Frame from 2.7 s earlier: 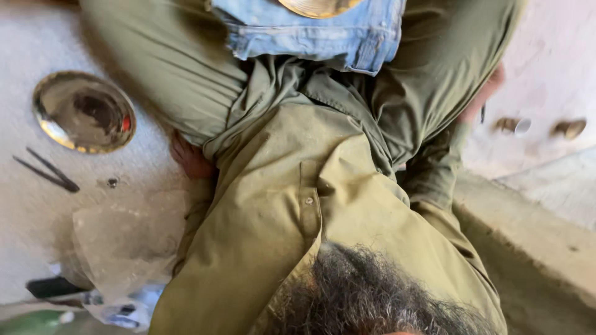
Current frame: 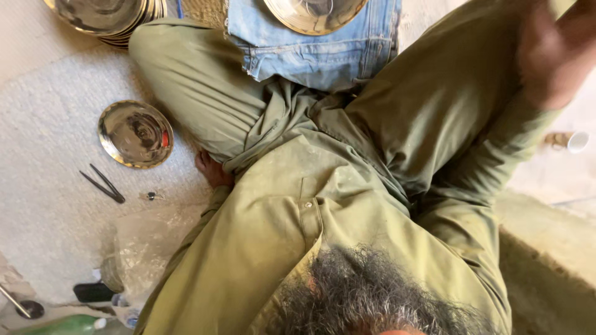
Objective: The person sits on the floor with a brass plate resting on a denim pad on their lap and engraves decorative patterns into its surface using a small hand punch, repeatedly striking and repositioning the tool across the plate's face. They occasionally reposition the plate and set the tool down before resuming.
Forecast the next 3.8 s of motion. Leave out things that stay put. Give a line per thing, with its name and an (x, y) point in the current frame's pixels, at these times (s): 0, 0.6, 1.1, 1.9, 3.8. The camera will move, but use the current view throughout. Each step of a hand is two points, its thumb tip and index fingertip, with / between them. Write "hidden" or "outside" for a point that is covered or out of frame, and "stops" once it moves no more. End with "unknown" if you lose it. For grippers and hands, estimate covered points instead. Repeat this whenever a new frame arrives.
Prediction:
small dark hand tool with red tip: hidden (358, 40) (302, 47) outside hidden
left hand: (229, 140)/(215, 128) (221, 113)/(207, 103) (283, 68)/(284, 44) (232, 57)/(226, 49) unknown

